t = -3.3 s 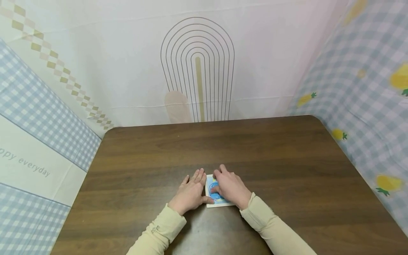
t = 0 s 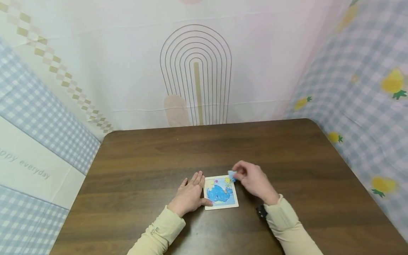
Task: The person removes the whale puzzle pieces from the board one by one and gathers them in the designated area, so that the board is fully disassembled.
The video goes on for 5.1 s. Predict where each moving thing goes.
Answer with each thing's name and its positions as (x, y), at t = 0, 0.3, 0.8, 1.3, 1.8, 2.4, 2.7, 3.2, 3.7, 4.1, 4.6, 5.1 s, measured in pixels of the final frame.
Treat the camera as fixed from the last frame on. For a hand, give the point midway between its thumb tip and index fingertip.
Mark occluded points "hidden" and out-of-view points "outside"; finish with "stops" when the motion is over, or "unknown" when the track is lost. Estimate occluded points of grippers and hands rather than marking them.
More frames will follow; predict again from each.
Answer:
pale blue corner puzzle piece: (232, 175) (255, 176) (257, 178) stops
right hand: (234, 174) (257, 174) (260, 176) (259, 176) (258, 174) (255, 176) (252, 176) (257, 177) (228, 180) (219, 183) stops

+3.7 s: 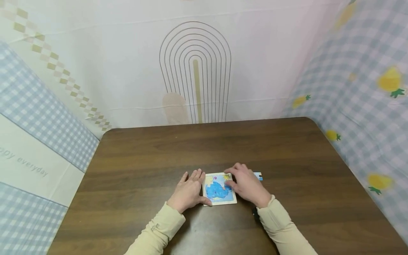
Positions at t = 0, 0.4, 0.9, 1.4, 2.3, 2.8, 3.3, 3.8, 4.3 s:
puzzle piece with pink spot: (217, 178) (217, 178) (216, 178) (216, 178) (216, 178) (217, 178) (217, 179) (227, 173) (272, 170)
right hand: (226, 178) (218, 180) (218, 182) (218, 182) (218, 182) (218, 181) (218, 181) (229, 171) (274, 167)

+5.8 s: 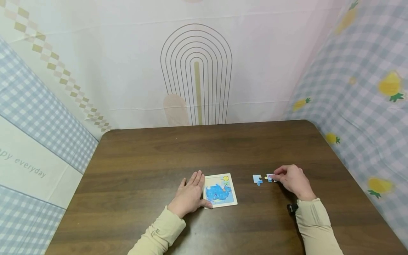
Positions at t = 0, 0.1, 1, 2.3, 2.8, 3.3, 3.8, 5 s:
puzzle piece with yellow sun: (226, 179) (226, 179) (226, 179) (226, 179) (226, 179) (226, 179) (226, 180) (287, 173)
right hand: (274, 175) (274, 175) (252, 171) (228, 183) (227, 183) (228, 181) (229, 182) (289, 171)

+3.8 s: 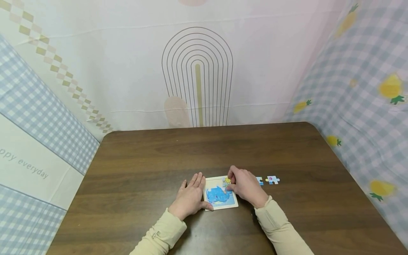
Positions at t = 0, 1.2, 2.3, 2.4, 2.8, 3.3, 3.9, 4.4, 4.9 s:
puzzle piece with yellow sun: (227, 182) (288, 175) (285, 178) stops
right hand: (229, 184) (290, 173) (288, 178) (288, 178) (288, 179) (288, 179) (289, 179) (288, 180) (284, 172)

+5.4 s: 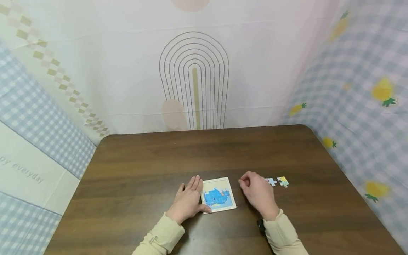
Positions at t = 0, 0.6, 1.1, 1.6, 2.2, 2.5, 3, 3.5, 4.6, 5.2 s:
blue whale-head puzzle piece: (208, 196) (208, 196) (208, 195) (209, 195) (209, 195) (210, 196) (210, 197) (215, 187) (258, 195) (258, 195)
right hand: (243, 180) (213, 191) (209, 195) (209, 195) (210, 195) (212, 197) (212, 196) (217, 189) (261, 193) (261, 195)

